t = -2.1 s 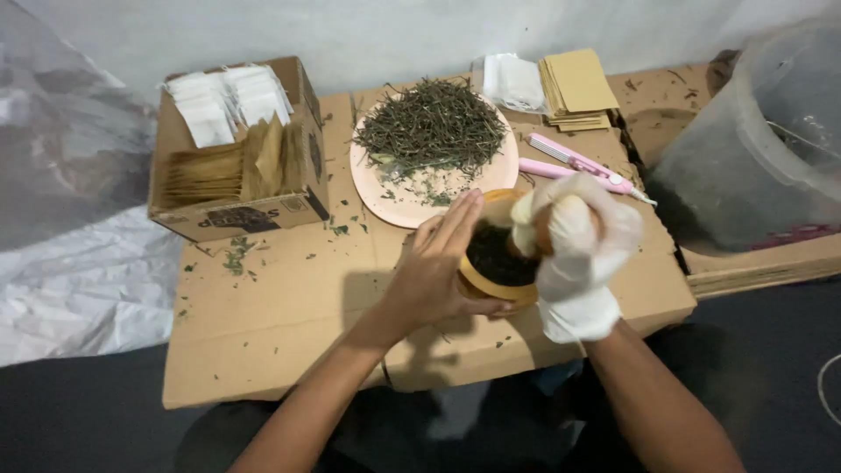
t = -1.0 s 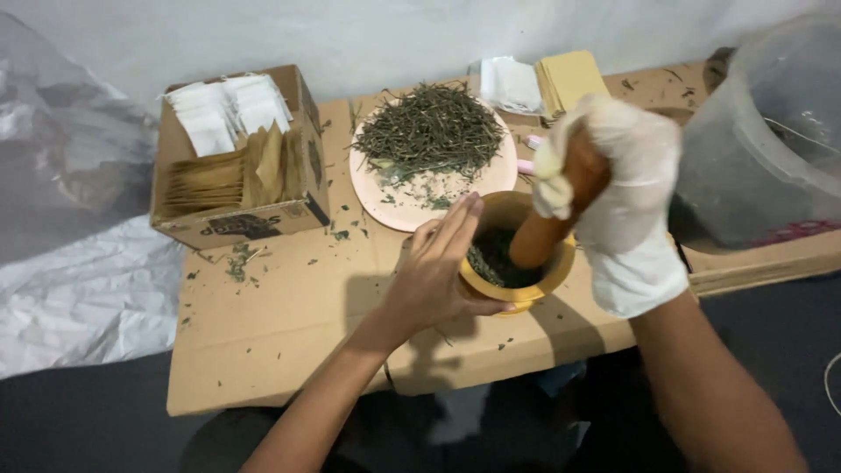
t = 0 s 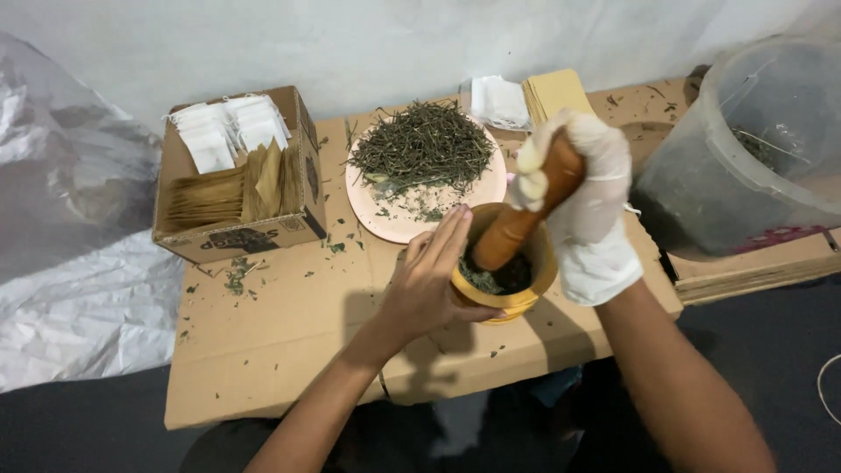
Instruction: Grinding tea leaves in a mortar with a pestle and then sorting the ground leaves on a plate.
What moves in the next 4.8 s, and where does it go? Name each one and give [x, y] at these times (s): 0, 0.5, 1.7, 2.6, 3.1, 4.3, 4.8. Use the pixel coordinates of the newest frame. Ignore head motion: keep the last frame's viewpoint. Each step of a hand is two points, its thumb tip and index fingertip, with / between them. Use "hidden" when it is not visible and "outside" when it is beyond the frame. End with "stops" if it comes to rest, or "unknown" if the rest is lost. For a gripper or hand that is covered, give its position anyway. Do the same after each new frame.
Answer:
brown wooden pestle: [528, 204] [534, 207] [537, 213] [513, 223] [511, 209] [513, 213] [502, 222]
yellow wooden mortar: [503, 263] [496, 254] [499, 254] [489, 260] [491, 256] [493, 260] [483, 258]
left hand: [505, 320]/[473, 215] [525, 306]/[453, 227] [515, 313]/[468, 217] [495, 323]/[471, 215] [499, 320]/[471, 219] [497, 322]/[481, 219] [493, 314]/[467, 214]
right hand: [545, 133]/[509, 167] [541, 140]/[499, 170] [593, 128]/[536, 175] [546, 146]/[511, 171] [547, 133]/[500, 169] [543, 132]/[499, 172] [524, 167]/[488, 188]

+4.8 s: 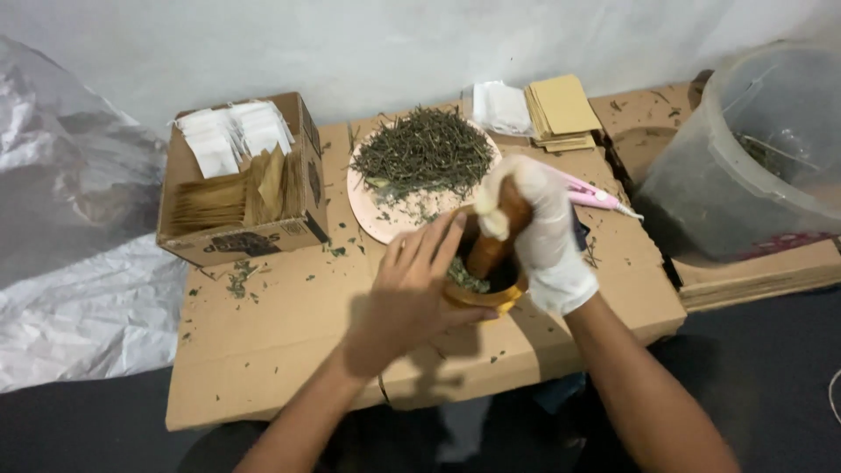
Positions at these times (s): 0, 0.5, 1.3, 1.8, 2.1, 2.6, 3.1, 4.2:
brown wooden pestle: [499, 227] [508, 220] [499, 225] [489, 233] [504, 211] [509, 206] stops
left hand: [491, 319]/[465, 219] [502, 316]/[460, 221] [493, 321]/[465, 214] [476, 321]/[464, 220] [492, 324]/[458, 225] [502, 326]/[462, 225] [511, 326]/[461, 227] [520, 322]/[471, 224]
right hand: [521, 172]/[485, 193] [530, 154]/[502, 182] [544, 145]/[502, 176] [488, 183]/[457, 212] [493, 156]/[483, 181] [534, 123]/[494, 168] [511, 124]/[480, 160] [533, 143]/[490, 177]

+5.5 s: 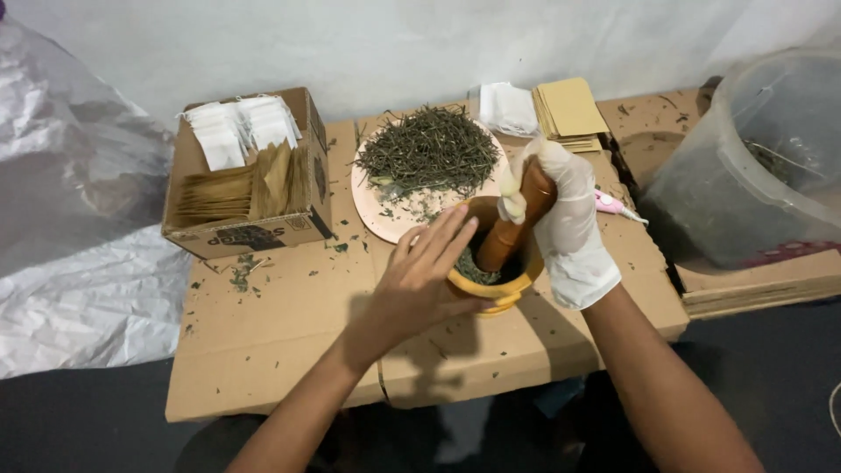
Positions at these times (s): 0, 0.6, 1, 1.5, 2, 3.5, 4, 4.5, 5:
brown wooden pestle: [518, 215] [523, 210] [513, 222] [500, 229] [503, 225] [511, 210] stops
yellow wooden mortar: [493, 256] [488, 256] [488, 253] [485, 257] [483, 258] [485, 249] [478, 249] stops
left hand: [489, 316]/[477, 225] [508, 314]/[461, 222] [505, 313]/[460, 213] [510, 314]/[470, 217] [510, 320]/[463, 216] [510, 302]/[448, 216] [512, 292]/[457, 225] [518, 295]/[453, 216] [508, 303]/[462, 210]
right hand: [544, 143]/[505, 181] [557, 136]/[517, 160] [545, 149]/[505, 192] [531, 152]/[486, 190] [531, 149]/[489, 191] [535, 120]/[489, 168] [521, 117]/[481, 157] [549, 126]/[494, 171] [546, 138]/[497, 174]

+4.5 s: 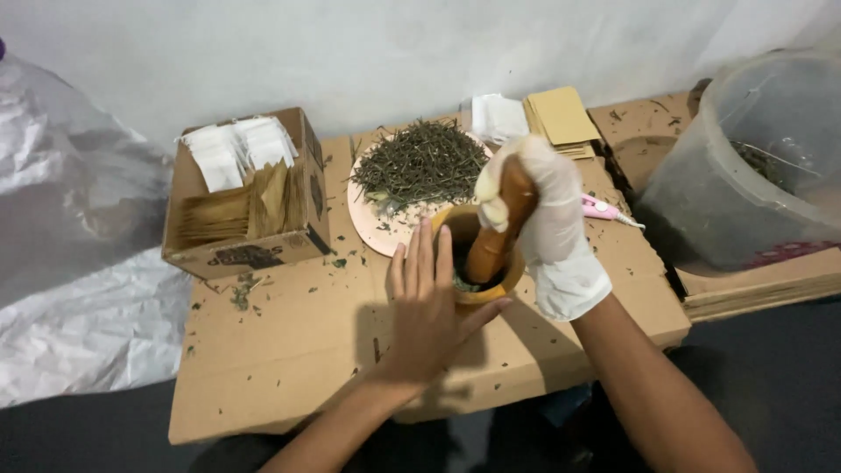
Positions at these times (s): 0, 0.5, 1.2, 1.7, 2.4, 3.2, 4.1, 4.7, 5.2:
brown wooden pestle: [503, 221] [498, 221] [479, 208] [478, 212] [476, 221] [466, 235] [482, 220] [486, 229] [476, 224]
left hand: [514, 303]/[446, 227] [504, 312]/[454, 220] [502, 313]/[448, 222] [502, 313]/[447, 222] [501, 312]/[442, 216] [503, 317]/[445, 225] [500, 310]/[442, 217] stops
right hand: [534, 136]/[484, 182] [533, 148]/[487, 184] [458, 136]/[467, 156] [455, 155]/[463, 176] [484, 151]/[474, 182] [421, 210]/[439, 220] [462, 152]/[464, 187] [446, 183]/[458, 197] [429, 161]/[439, 203]

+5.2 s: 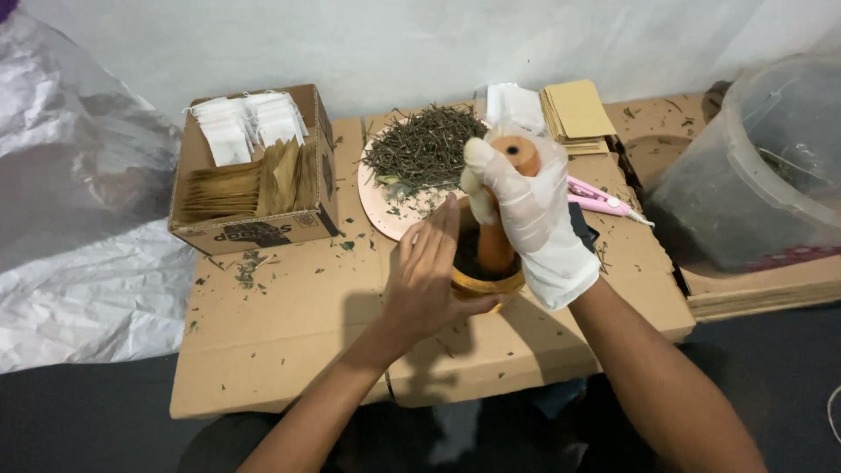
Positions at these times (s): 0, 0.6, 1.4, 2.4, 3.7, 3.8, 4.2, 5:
brown wooden pestle: [501, 210] [481, 208] [504, 216] [525, 192] [520, 187] [498, 204] [517, 203] [488, 205]
left hand: [508, 300]/[460, 202] [504, 299]/[458, 220] [512, 299]/[463, 206] [514, 299]/[460, 206] [514, 299]/[462, 202] [516, 298]/[461, 202] [514, 300]/[460, 205] [511, 299]/[462, 211]
right hand: [458, 143]/[464, 187] [454, 140]/[453, 175] [455, 180]/[472, 203] [497, 137]/[497, 171] [549, 99]/[524, 136] [504, 134]/[493, 163] [485, 152]/[491, 182] [447, 162]/[463, 178]

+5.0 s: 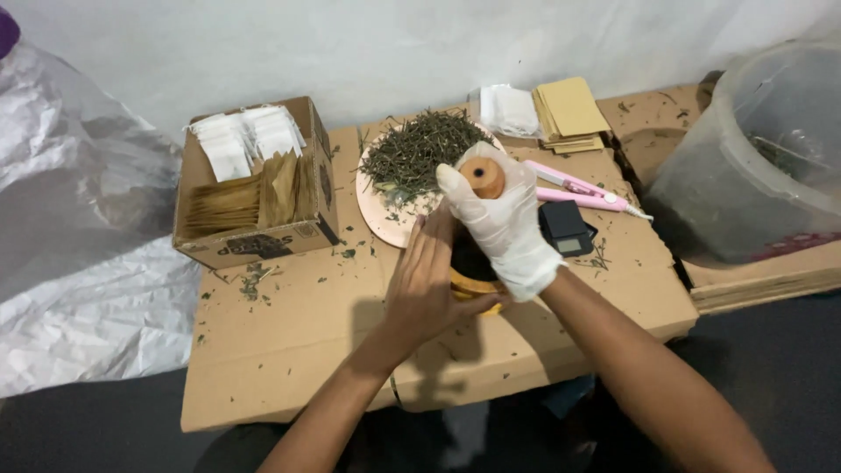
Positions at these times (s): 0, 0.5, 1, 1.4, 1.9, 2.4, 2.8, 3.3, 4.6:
brown wooden pestle: [482, 208] [486, 202] [491, 199] [508, 208] [502, 215] [505, 217] [483, 224] [484, 215] [492, 214]
left hand: [510, 300]/[457, 215] [516, 299]/[456, 209] [517, 298]/[453, 213] [491, 304]/[446, 207] [495, 301]/[450, 208] [508, 300]/[443, 217] [502, 301]/[456, 217] stops
right hand: [439, 168]/[456, 183] [444, 158]/[458, 178] [471, 129]/[467, 172] [487, 129]/[482, 167] [453, 191]/[469, 210] [468, 174]/[476, 202] [462, 169]/[462, 199] [470, 145]/[462, 184] [454, 170]/[463, 196]

